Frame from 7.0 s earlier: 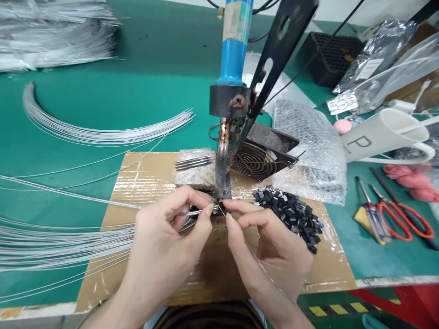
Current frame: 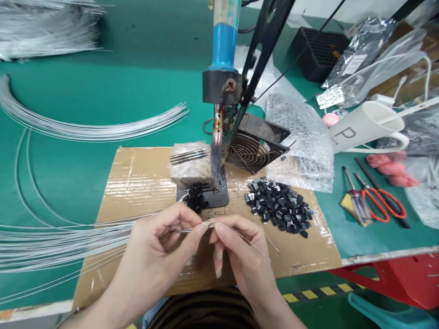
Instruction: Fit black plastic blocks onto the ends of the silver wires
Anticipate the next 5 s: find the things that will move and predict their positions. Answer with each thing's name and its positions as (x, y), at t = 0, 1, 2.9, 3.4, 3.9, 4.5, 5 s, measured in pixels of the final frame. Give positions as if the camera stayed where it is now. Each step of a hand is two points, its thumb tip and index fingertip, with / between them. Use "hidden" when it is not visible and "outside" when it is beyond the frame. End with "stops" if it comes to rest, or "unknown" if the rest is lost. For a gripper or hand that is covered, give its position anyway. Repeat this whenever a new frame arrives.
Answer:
thin solder wire: (247, 241) (249, 239) (251, 240) (263, 246) (263, 246) (288, 240) (303, 247)
pair of silver wires: (75, 226) (72, 234) (77, 236) (70, 232) (65, 240) (65, 242) (66, 244)
right hand: (218, 226)/(210, 227) (222, 220)/(212, 226) (232, 217)/(220, 223) unknown

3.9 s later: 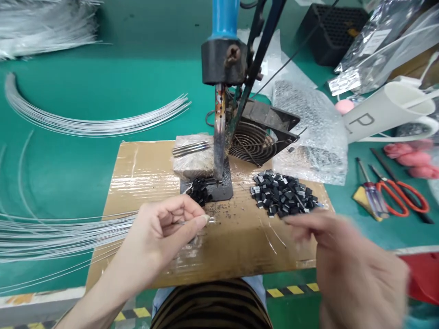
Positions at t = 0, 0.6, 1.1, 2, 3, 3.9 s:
thin solder wire: (276, 234) (295, 234) (312, 240) (265, 234) (265, 232) (265, 240)
pair of silver wires: (69, 230) (69, 232) (69, 234) (79, 229) (83, 227) (87, 213)
small black plastic block: hidden (268, 199) (266, 201) (218, 219) (219, 218) (217, 198)
left hand: (208, 216)/(202, 229) (207, 217)/(205, 226) (207, 217)/(207, 225) (214, 220)/(216, 228) (216, 219)/(218, 231) (209, 202)/(212, 207)
right hand: (315, 232)/(293, 227) (270, 200)/(272, 195) (268, 204)/(274, 197) (221, 216)/(221, 214) (223, 215)/(221, 213) (241, 209)/(238, 214)

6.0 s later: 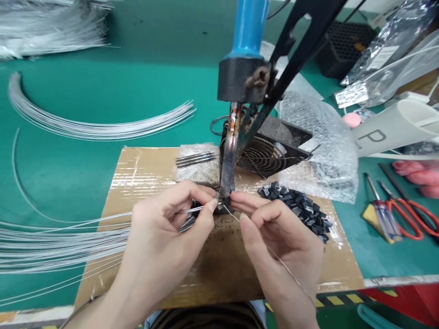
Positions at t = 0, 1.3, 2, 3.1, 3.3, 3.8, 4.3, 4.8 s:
thin solder wire: (279, 259) (274, 260) (272, 259) (271, 261) stops
right hand: (240, 217)/(247, 236) (238, 219)/(243, 234) (237, 219)/(242, 234) (235, 221)/(239, 233) (235, 221)/(239, 231) (235, 221)/(237, 230) stops

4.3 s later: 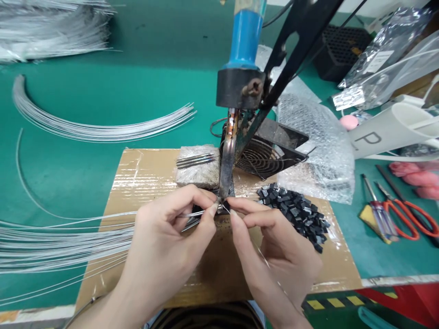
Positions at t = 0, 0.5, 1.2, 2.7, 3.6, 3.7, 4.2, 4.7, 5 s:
thin solder wire: (266, 261) (266, 261) (266, 262) (343, 244) (320, 221) (319, 221) (311, 241) (263, 258) (264, 257)
pair of silver wires: (82, 219) (84, 219) (83, 219) (60, 228) hidden hidden hidden hidden hidden
small black plastic block: (222, 207) (222, 208) (222, 208) (198, 203) hidden hidden hidden hidden hidden
pair of silver wires: hidden hidden hidden hidden (80, 130) (66, 129) (23, 150) (27, 211) (33, 213)
left hand: (213, 211)/(220, 218) (212, 211)/(219, 219) (213, 210)/(220, 219) (181, 209)/(186, 210) (155, 121)/(152, 123) (150, 117)/(146, 120) (116, 230)/(97, 243) (165, 235)/(152, 253) (169, 237)/(156, 255)
right hand: (232, 222)/(235, 229) (232, 221)/(235, 228) (232, 220)/(235, 227) (358, 229)/(306, 227) (354, 234)/(316, 233) (354, 235)/(316, 235) (313, 237)/(294, 245) (215, 245)/(222, 257) (216, 243)/(224, 257)

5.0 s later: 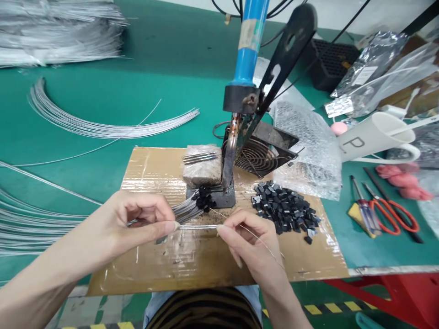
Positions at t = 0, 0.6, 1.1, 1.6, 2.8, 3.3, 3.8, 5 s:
thin solder wire: (259, 239) (255, 254) (259, 246) (260, 244) (260, 238) (259, 237) stops
pair of silver wires: (72, 192) (76, 195) (98, 194) (110, 196) (107, 196) (106, 196) (105, 196) (108, 199)
left hand: (177, 222)/(165, 238) (184, 225)/(173, 239) (219, 224)/(211, 243) (218, 218)/(211, 236) (221, 225)/(217, 241) (218, 222)/(216, 235) (217, 221)/(215, 233) (216, 216)/(215, 226)
right hand: (218, 227)/(225, 241) (222, 230)/(226, 254) (232, 223)/(231, 240) (228, 222)/(219, 219) (230, 222)/(226, 233) (231, 220)/(226, 229) (230, 220)/(226, 228) (227, 219)/(221, 219)

